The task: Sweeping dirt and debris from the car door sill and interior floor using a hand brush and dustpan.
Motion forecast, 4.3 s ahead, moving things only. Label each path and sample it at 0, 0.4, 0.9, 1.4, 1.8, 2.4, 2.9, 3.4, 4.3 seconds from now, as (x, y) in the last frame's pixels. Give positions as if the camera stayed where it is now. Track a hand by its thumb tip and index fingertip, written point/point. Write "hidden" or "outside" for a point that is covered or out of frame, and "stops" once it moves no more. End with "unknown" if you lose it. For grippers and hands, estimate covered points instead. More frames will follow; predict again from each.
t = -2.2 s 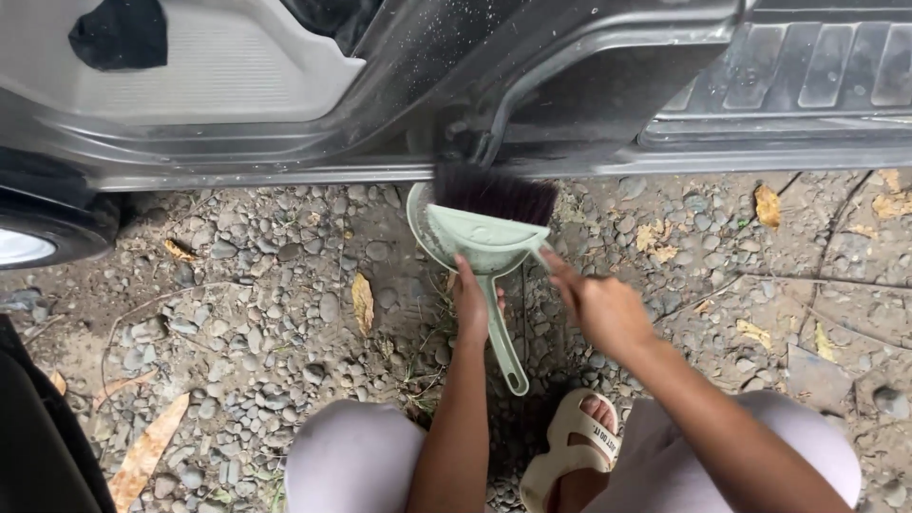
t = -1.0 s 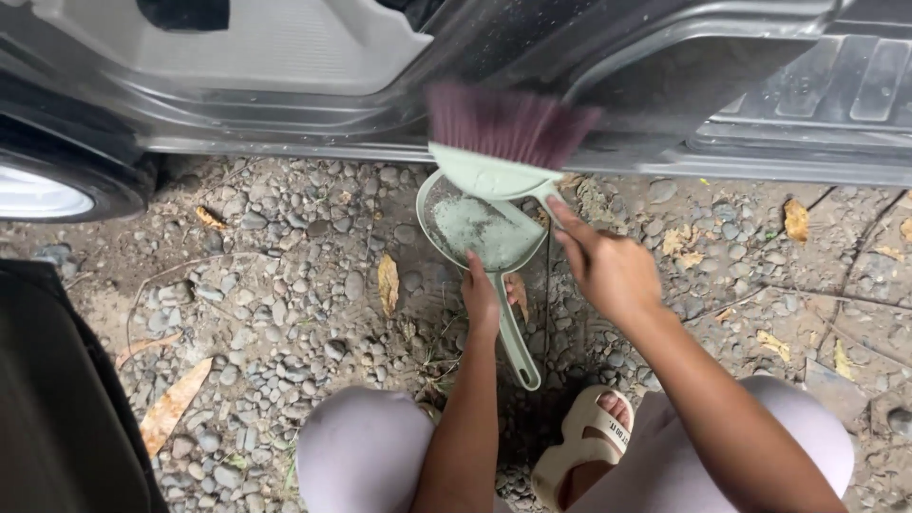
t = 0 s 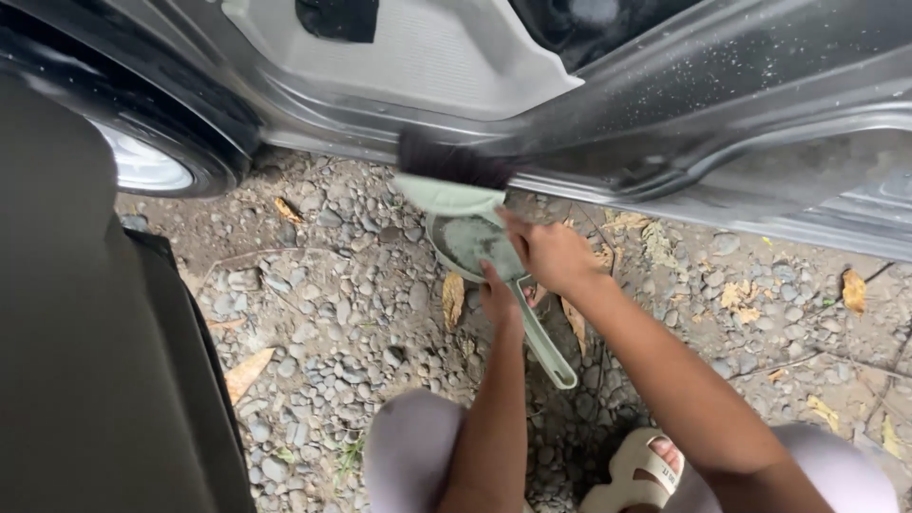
pale green hand brush with dark bristles: (453, 192) (493, 145) (459, 131) (460, 108) (432, 204) (457, 137) (457, 171) (464, 147) (457, 184)
pale green dustpan: (482, 248) (462, 220) (440, 215) (426, 223) (433, 231) (435, 226) (439, 226) (444, 218) (470, 224)
left hand: (488, 249)/(504, 272) (461, 232)/(484, 246) (428, 234)/(448, 246) (418, 245)/(443, 252) (423, 243)/(447, 248) (429, 249)/(451, 254) (431, 252)/(453, 256) (432, 242)/(450, 248) (454, 236)/(476, 242)
right hand: (508, 242)/(498, 227) (558, 188)/(549, 170) (525, 176)/(511, 151) (541, 173)/(521, 141) (504, 240)/(495, 226) (525, 193)/(512, 164) (520, 207)/(507, 187) (515, 202)/(505, 174) (506, 224)/(495, 207)

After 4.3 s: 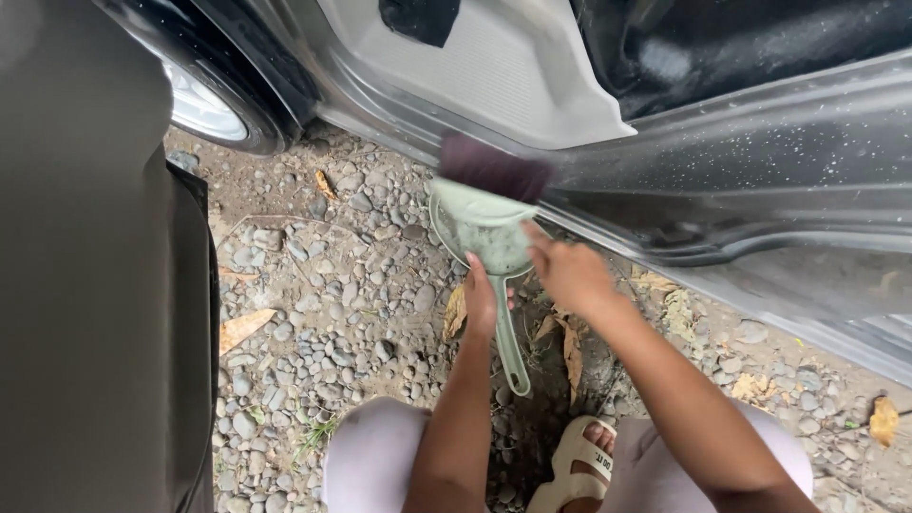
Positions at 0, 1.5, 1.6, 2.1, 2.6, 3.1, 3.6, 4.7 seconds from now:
pale green hand brush with dark bristles: (484, 201) (455, 226) (438, 234) (453, 227) (471, 192) (498, 155) (499, 152) (460, 200)
pale green dustpan: (490, 242) (475, 248) (468, 246) (474, 246) (475, 242) stops
left hand: (471, 250)/(492, 262) (454, 253)/(481, 260) (448, 255)/(482, 262) (453, 254)/(480, 260) (457, 254)/(482, 262) (464, 254)/(488, 264) stops
right hand: (523, 252)/(517, 233) (503, 281)/(488, 252) (497, 289)/(478, 255) (510, 282)/(497, 255) (526, 258)/(517, 226) (533, 232)/(532, 194) (537, 227)/(532, 194) (511, 260)/(495, 230)

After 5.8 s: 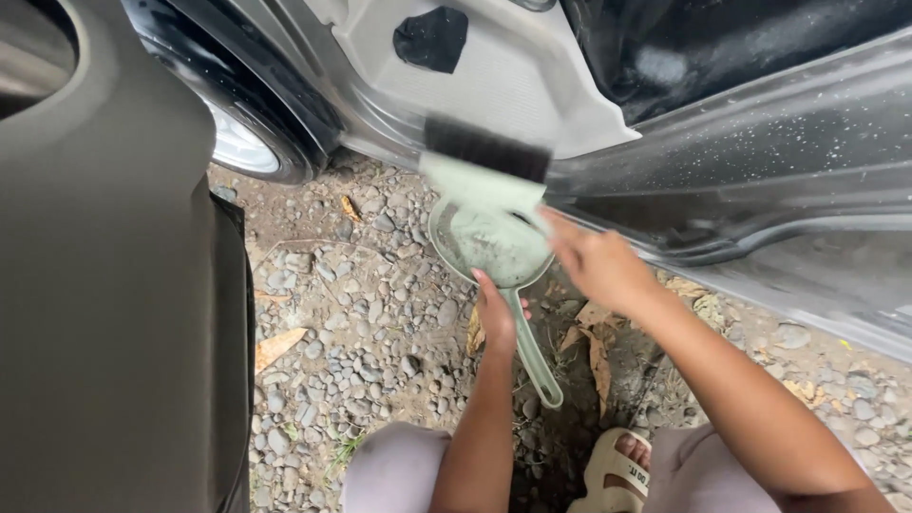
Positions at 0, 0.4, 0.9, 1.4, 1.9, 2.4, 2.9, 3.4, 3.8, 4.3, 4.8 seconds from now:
pale green hand brush with dark bristles: (484, 181) (443, 256) (458, 252) (473, 208) (482, 183) (503, 173) (514, 155) (515, 137) (511, 156) (481, 192) (474, 198)
right hand: (550, 253)/(532, 224) (511, 295)/(488, 274) (520, 278)/(504, 264) (523, 263)/(513, 245) (538, 252)/(533, 229) (552, 239)/(546, 214) (558, 230)/(549, 196) (573, 212)/(565, 178) (557, 235)/(544, 204) (540, 259)/(523, 227) (538, 262)/(523, 231)

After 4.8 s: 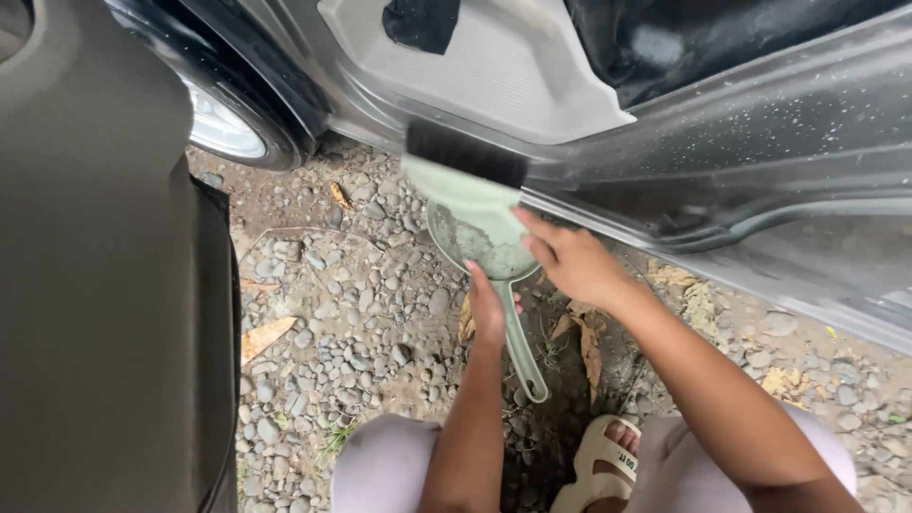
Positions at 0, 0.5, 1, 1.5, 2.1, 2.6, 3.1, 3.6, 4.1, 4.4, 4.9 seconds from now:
pale green hand brush with dark bristles: (463, 182) (448, 193) (486, 148) (485, 189) (414, 153) (399, 132) (378, 136) (405, 165) (461, 233) (470, 218) (566, 266)
pale green dustpan: (489, 242) (484, 241) (492, 237) (489, 240) (447, 235) (435, 218) (423, 218) (429, 216) (441, 233) (440, 233) (453, 235)
left hand: (468, 255)/(490, 266) (464, 257)/(492, 266) (471, 258)/(494, 267) (470, 257)/(493, 267) (431, 256)/(459, 262) (419, 239)/(447, 244) (409, 239)/(442, 244) (414, 239)/(448, 242) (424, 252)/(458, 261) (423, 251)/(458, 259) (437, 258)/(466, 260)
right hand: (528, 248)/(513, 217) (509, 243)/(495, 219) (539, 213)/(528, 192) (530, 231)/(523, 210) (456, 201)/(452, 179) (456, 167)/(448, 151) (426, 186)/(422, 167) (461, 205)/(441, 184) (514, 268)/(501, 259) (528, 267)/(514, 247) (640, 331)/(619, 287)

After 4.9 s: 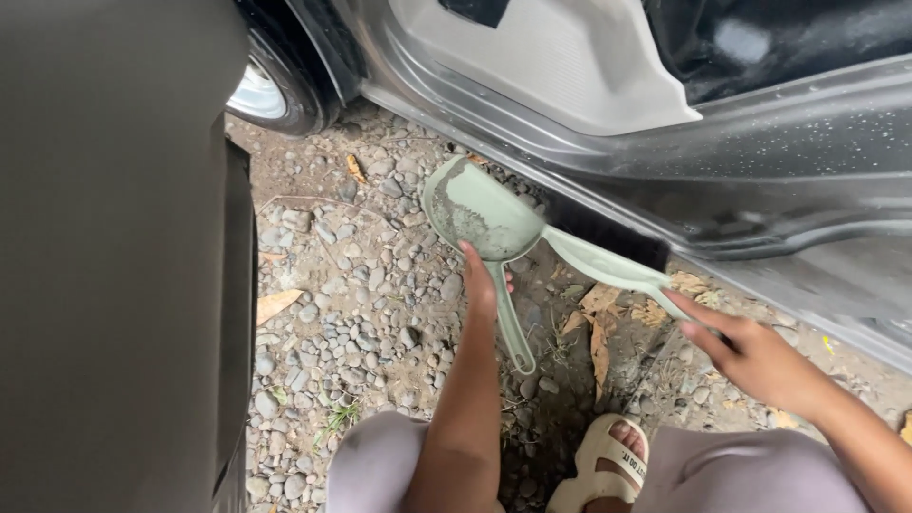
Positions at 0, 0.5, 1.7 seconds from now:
pale green hand brush with dark bristles: (607, 261) (544, 198) (400, 117)
pale green dustpan: (480, 219) (478, 218) (405, 167)
left hand: (463, 241)/(488, 246) (456, 237)/(488, 252) (392, 189)/(429, 191)
right hand: (683, 334)/(661, 288) (597, 240)/(586, 220) (439, 152)/(437, 135)

